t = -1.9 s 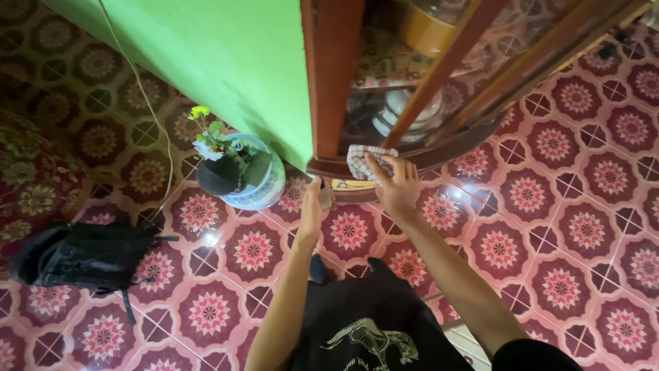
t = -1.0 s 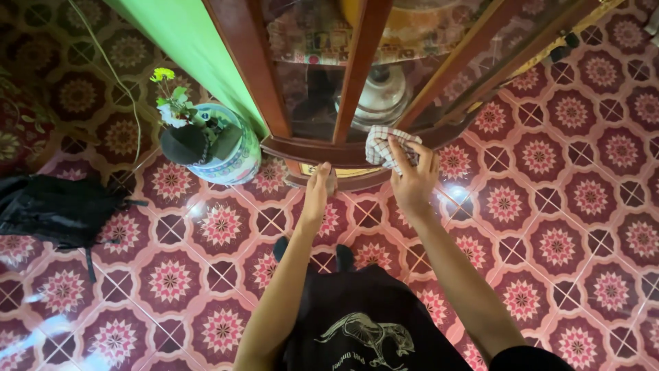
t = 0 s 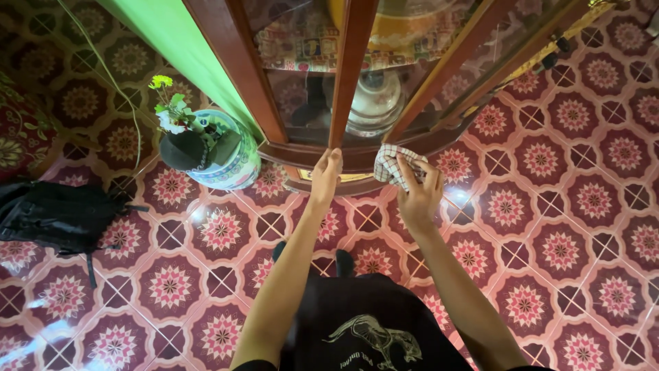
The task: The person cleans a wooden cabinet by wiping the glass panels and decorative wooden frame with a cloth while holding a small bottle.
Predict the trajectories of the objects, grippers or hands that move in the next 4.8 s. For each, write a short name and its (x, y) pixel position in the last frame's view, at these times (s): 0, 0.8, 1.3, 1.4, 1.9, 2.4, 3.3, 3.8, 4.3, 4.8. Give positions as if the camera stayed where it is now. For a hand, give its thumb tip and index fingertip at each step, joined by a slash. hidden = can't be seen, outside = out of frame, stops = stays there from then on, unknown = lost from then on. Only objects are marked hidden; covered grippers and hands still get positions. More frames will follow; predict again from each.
white checkered cloth: (396, 166) (388, 172) (369, 163) (361, 156) (331, 122) (333, 142) (329, 142) (330, 126) (328, 137) (333, 136)
small clear spray bottle: (336, 171) (330, 185) (320, 197) (315, 200) (299, 202) (299, 205) (287, 191) (287, 186) (291, 183) (283, 184)
left hand: (335, 150)/(341, 160) (328, 167)/(333, 181) (311, 185)/(319, 184) (306, 185)/(319, 191) (289, 190)/(303, 187) (288, 192)/(302, 193) (275, 176)/(286, 169) (276, 172)/(290, 177) (280, 168)/(291, 161) (273, 168)/(289, 166)
right hand: (404, 178)/(401, 158) (395, 185)/(390, 164) (378, 174)/(370, 156) (373, 167)/(359, 148) (343, 130)/(327, 118) (345, 144)/(327, 136) (340, 145)/(323, 136) (343, 127)/(327, 118) (340, 143)/(326, 132) (348, 141)/(332, 132)

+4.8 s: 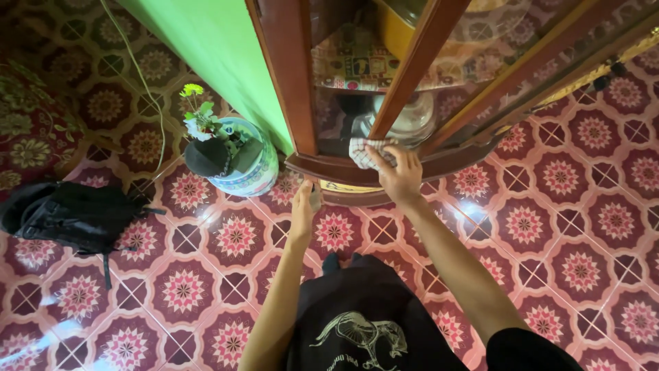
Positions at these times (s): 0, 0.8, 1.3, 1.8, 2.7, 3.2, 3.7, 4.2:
white checkered cloth: (369, 154) (361, 165) (367, 154) (361, 168) (362, 170) (366, 165) (364, 174) (364, 172)
small clear spray bottle: (314, 199) (319, 195) (321, 196) (319, 204) (320, 205) (323, 207) (320, 211) (322, 212)
left hand: (306, 183)/(320, 181) (310, 179)/(322, 185) (312, 182)/(324, 188) (310, 188)/(322, 195) (312, 189)/(323, 198) (316, 192)/(328, 199) (311, 196)/(324, 203) (314, 196)/(327, 204)
right hand: (383, 158)/(368, 150) (375, 170)/(359, 159) (376, 158)/(367, 149) (370, 171)/(359, 162) (371, 178)/(361, 164) (371, 166)/(362, 156) (371, 179)/(363, 169) (371, 172)/(365, 165)

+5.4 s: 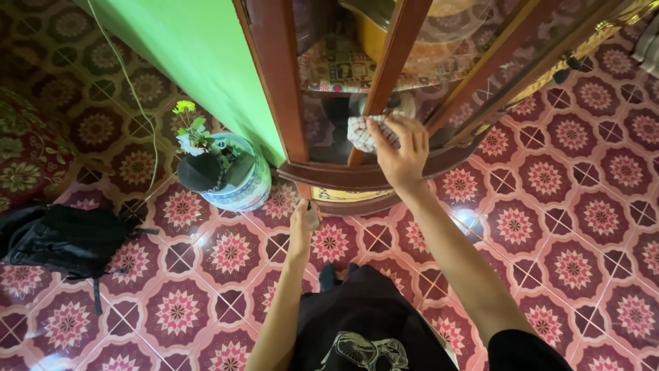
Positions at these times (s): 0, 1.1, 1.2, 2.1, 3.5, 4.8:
white checkered cloth: (368, 133) (364, 130) (361, 138) (357, 148) stops
right hand: (375, 130)/(368, 122) (370, 131)/(361, 120) (370, 141)/(356, 128) (365, 148)/(352, 138) (370, 147)/(356, 137) (368, 146)/(355, 133)

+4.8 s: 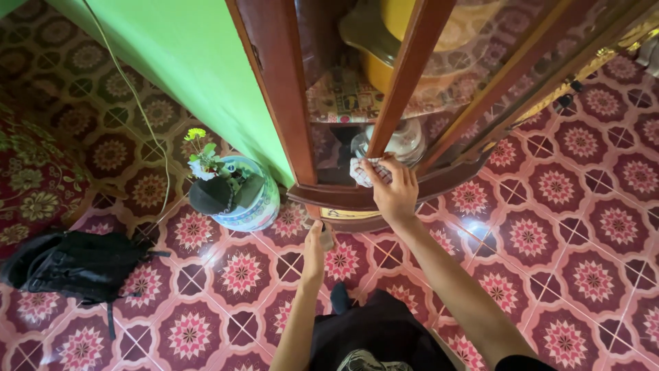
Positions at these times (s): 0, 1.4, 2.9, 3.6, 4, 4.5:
white checkered cloth: (367, 171) (363, 181) (383, 214) (457, 201) (467, 200) (470, 199)
small clear spray bottle: (326, 238) (326, 234) (342, 250) (418, 215) (442, 194) (450, 195)
left hand: (314, 223)/(331, 230) (315, 219)/(330, 227) (332, 235)/(344, 242) (411, 195)/(418, 210) (442, 175)/(443, 182) (450, 175)/(449, 185)
right hand: (376, 173)/(363, 161) (371, 183)/(355, 173) (392, 217)/(381, 204) (465, 209)/(457, 188) (479, 206)/(471, 188) (478, 205)/(474, 187)

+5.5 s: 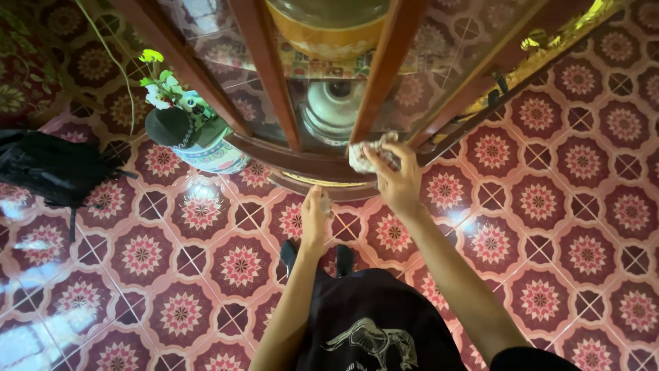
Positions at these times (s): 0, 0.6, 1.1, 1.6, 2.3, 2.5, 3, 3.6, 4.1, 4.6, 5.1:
white checkered cloth: (371, 156) (360, 134) (363, 128) (368, 122) (365, 117) (361, 126) (362, 125) (354, 142) (358, 128) (349, 148) (350, 141)
small clear spray bottle: (325, 204) (314, 208) (315, 208) (315, 207) (316, 201) (316, 205) (307, 220) (304, 223) (313, 205) (304, 206) (304, 198)
left hand: (315, 187)/(327, 194) (302, 194)/(317, 198) (303, 193)/(315, 197) (303, 193)/(317, 197) (304, 184)/(318, 188) (306, 188)/(319, 194) (295, 206)/(307, 199) (292, 209)/(304, 214) (304, 189)/(318, 201) (297, 189)/(310, 198) (298, 182)/(312, 183)
right hand: (371, 157)/(363, 149) (362, 137)/(349, 127) (369, 129)/(353, 118) (367, 123)/(354, 116) (367, 124)/(353, 108) (363, 133)/(351, 117) (368, 129)/(354, 114) (358, 150)/(344, 136) (364, 138)/(350, 121) (354, 153)/(342, 141) (353, 145)/(345, 136)

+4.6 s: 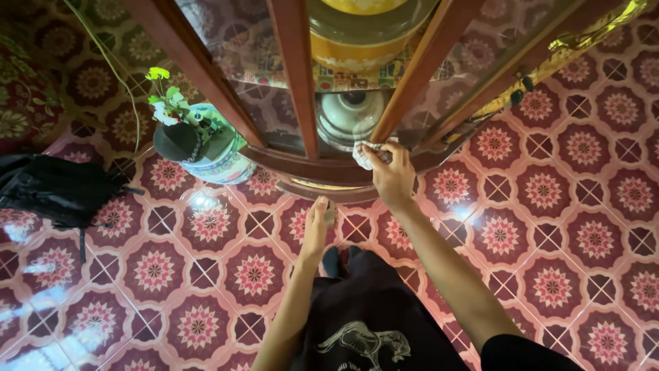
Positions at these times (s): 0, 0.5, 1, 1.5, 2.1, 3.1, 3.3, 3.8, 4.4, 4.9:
white checkered cloth: (371, 155) (373, 148) (373, 152) (373, 150) (366, 164) (367, 164) (369, 157) (367, 159) (376, 169) (367, 169)
left hand: (322, 198)/(335, 206) (321, 191)/(334, 191) (325, 187)/(335, 199) (325, 186)/(335, 197) (319, 192)/(323, 190) (324, 192)/(327, 191) (324, 193)/(328, 191) (324, 196)/(327, 194) (320, 197)/(332, 205) (317, 199)/(330, 206)
right hand: (376, 158)/(364, 148) (375, 151)/(368, 143) (378, 159)/(368, 148) (376, 155)/(366, 146) (372, 166)/(360, 159) (373, 169)/(359, 158) (375, 162)/(364, 151) (370, 164)/(360, 153) (382, 171)/(369, 165) (371, 176)/(359, 166)

